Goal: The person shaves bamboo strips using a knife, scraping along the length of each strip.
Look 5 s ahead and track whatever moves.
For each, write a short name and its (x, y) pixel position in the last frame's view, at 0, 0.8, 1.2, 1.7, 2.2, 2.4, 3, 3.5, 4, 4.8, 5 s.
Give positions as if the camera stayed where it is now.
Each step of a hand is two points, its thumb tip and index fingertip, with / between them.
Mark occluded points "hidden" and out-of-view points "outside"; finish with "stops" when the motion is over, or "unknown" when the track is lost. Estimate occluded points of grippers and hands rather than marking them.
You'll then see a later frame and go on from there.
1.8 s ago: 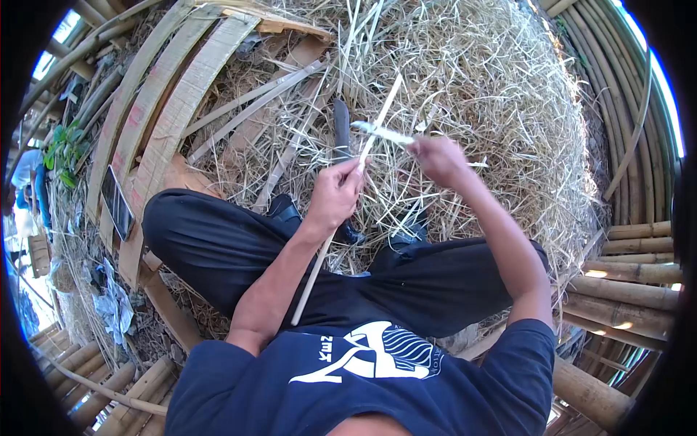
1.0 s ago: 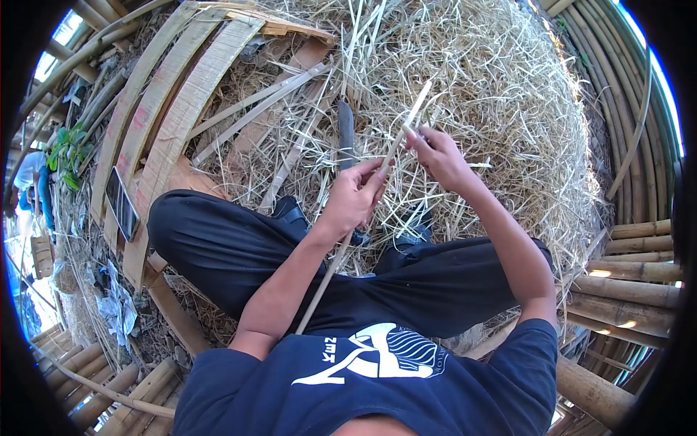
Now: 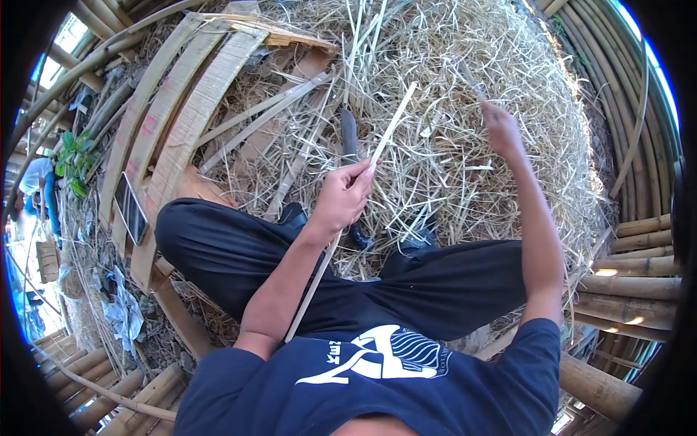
thin bamboo strip: (348, 205) (349, 202) (380, 190) (370, 178) (379, 179) (363, 173) (370, 163) (394, 167) (379, 156) (367, 152) (371, 157)
small knife with black handle: (480, 96) (484, 98) (457, 108) (388, 163) (472, 100) (499, 103) (488, 101) (446, 114) (390, 163) (391, 143) (380, 168)
left hand: (373, 170)/(384, 164) (370, 170)/(379, 162) (388, 181)/(399, 175) (374, 177)/(376, 166) (377, 189)/(382, 178) (367, 177)/(374, 169) (369, 178)/(380, 173) (387, 183)/(397, 183) (375, 175)/(382, 175) (365, 171)/(369, 166) (367, 174)/(369, 169)
right hand: (484, 105)/(479, 105) (484, 100)/(477, 121) (436, 110)/(437, 123) (398, 171)/(413, 174) (471, 108)/(474, 119) (499, 108)/(494, 119) (489, 110)/(486, 119) (424, 119)/(424, 132) (398, 169)/(413, 174) (405, 154)/(412, 164) (389, 172)/(401, 176)

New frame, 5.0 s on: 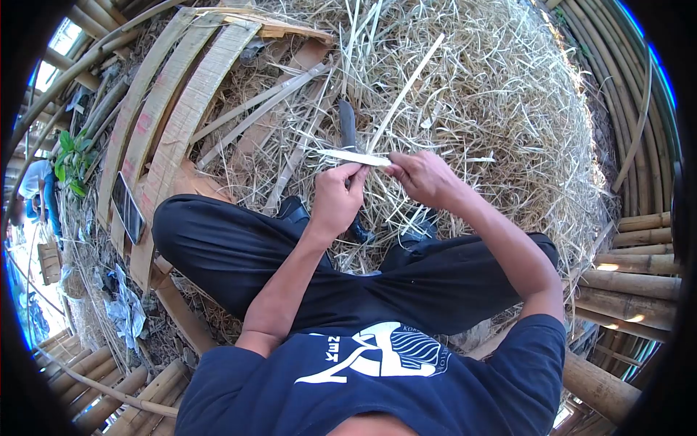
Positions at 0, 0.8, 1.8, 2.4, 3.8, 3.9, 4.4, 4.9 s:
thin bamboo strip: (369, 150) (391, 170) (374, 159) (365, 177) (360, 189) (361, 188) (355, 184) (367, 186)
small knife with black handle: (379, 161) (436, 111) (491, 86) (395, 137) (379, 171) (379, 171) (486, 90) (416, 112)
left hand: (366, 168)/(367, 162) (388, 179)/(396, 181) (370, 168)/(381, 161) (373, 171)/(384, 162) (372, 177)/(384, 169) (372, 176)/(383, 169) (366, 173)/(376, 162) (377, 178)/(390, 178)
right hand: (388, 165)/(400, 169) (418, 115)/(418, 130) (488, 83)/(481, 99) (403, 149)/(411, 160) (390, 180)/(403, 182) (389, 178)/(401, 181) (484, 86)/(474, 98) (422, 127)/(426, 142)

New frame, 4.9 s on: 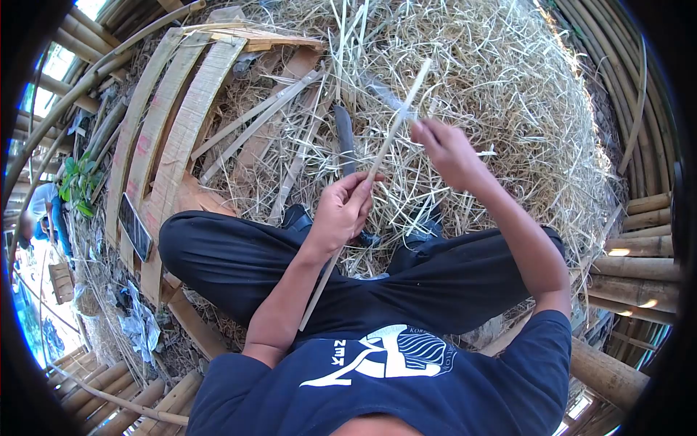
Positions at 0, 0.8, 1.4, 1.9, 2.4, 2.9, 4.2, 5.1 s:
thin bamboo strip: (363, 192) (345, 188) (343, 200) (373, 207) (349, 205) (337, 208) (339, 211) (384, 189)
small knife with black handle: (406, 112) (464, 75) (401, 128) (452, 92) (381, 157) (470, 77) (388, 140) (463, 102)
left hand: (371, 183)/(386, 182) (352, 173)/(366, 173) (355, 179)/(362, 174) (384, 195)/(393, 197) (370, 179)/(377, 170) (356, 176)/(367, 167) (363, 177)/(371, 171) (385, 201)/(393, 199)
right hand: (413, 128)/(420, 142) (467, 88)/(462, 96) (417, 139)/(415, 141) (433, 92)/(437, 112) (392, 166)/(406, 168) (472, 84)/(465, 90) (403, 145)/(406, 153) (443, 94)/(443, 108)

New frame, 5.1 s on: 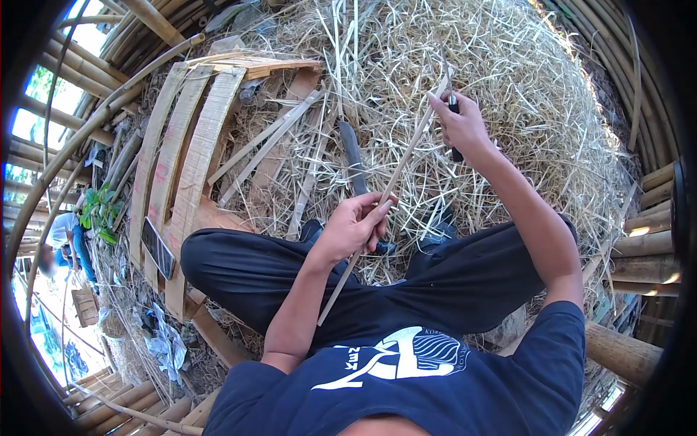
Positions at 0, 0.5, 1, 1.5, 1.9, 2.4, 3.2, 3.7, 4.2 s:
thin bamboo strip: (386, 194) (363, 169) (337, 160) (393, 160) (368, 153) (361, 167) (366, 156) (293, 150) (269, 169)
small knife with black handle: (452, 100) (382, 160) (477, 72) (433, 106) (375, 175) (456, 80) (472, 67) (382, 173) (384, 149)
left hand: (387, 205)/(396, 202) (364, 186)/(369, 169) (345, 185)/(349, 163) (379, 193)/(391, 188) (363, 184)/(373, 182) (353, 198)/(366, 191) (353, 195)/(359, 183) (333, 161)/(332, 161) (314, 161)/(325, 167)
right hand: (431, 96)/(434, 109) (392, 168)/(404, 172) (473, 84)/(476, 91) (411, 115)/(414, 131) (385, 180)/(398, 185) (463, 94)/(460, 98) (476, 78)/(475, 83) (371, 190)/(377, 193) (387, 168)/(396, 165)

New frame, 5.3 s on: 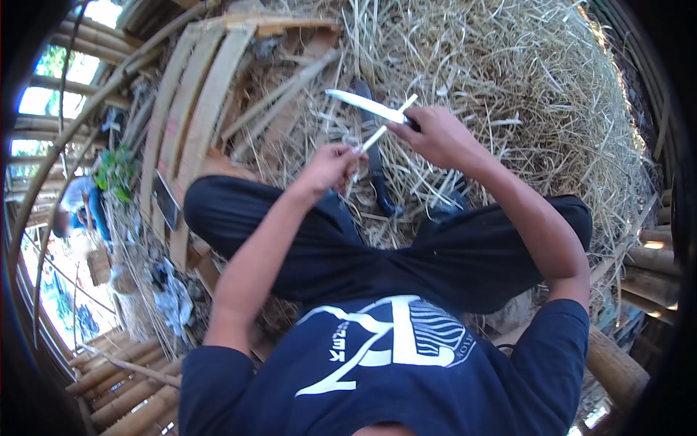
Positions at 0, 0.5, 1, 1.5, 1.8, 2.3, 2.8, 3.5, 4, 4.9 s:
thin bamboo strip: (321, 180) (338, 184) (347, 166) (335, 171) (350, 165) (343, 162) (334, 166) (342, 159) (333, 164) (343, 170)
small knife with black handle: (388, 113) (386, 116) (374, 129) (469, 67) (397, 80) (369, 125) (459, 62) (369, 126) (477, 34) (382, 123)
left hand: (359, 148)/(366, 161) (370, 134)/(377, 143) (368, 139)/(374, 145) (355, 146)/(365, 142) (363, 132)/(374, 126) (358, 136)/(366, 138) (348, 138)/(358, 140) (354, 133)/(365, 136) (345, 130)/(357, 124) (363, 137)/(371, 144)
right hand: (392, 126)/(407, 128) (397, 125)/(413, 134) (384, 133)/(401, 145) (473, 76)/(472, 75) (404, 90)/(417, 107) (380, 131)/(402, 145) (466, 70)/(463, 74) (380, 129)/(400, 138) (478, 42)/(478, 61) (390, 127)/(416, 132)

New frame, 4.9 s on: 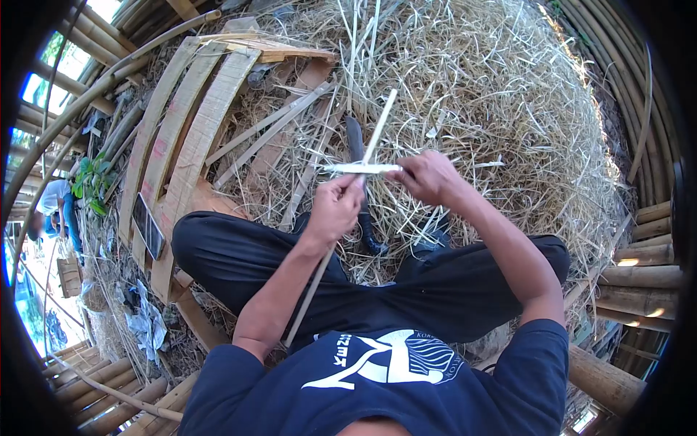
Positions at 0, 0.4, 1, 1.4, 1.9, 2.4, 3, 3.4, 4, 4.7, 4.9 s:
thin bamboo strip: (342, 215) (350, 211) (341, 221) (335, 227) (330, 223) (326, 239) (367, 207) (347, 206) (334, 202) (341, 201) (346, 198)
small knife with black handle: (381, 169) (452, 100) (384, 150) (381, 167) (427, 113) (418, 129) (439, 119) (375, 175) (468, 90) (484, 95) (416, 123)
left hand: (364, 183)/(371, 190) (365, 183)/(376, 173) (370, 183)/(380, 180) (364, 182)/(374, 182) (356, 182)/(363, 174) (360, 191)/(362, 177) (380, 194)/(390, 190) (365, 185)/(374, 180) (349, 178)/(357, 169) (355, 189)/(365, 176) (362, 181)/(371, 169)
right hand: (389, 175)/(412, 179) (449, 94)/(445, 115) (395, 161)/(407, 173) (393, 171)/(406, 175) (436, 124)/(437, 139) (429, 137)/(428, 140) (418, 117)/(421, 134) (387, 181)/(400, 190) (472, 104)/(469, 108) (486, 104)/(486, 110) (424, 132)/(425, 140)

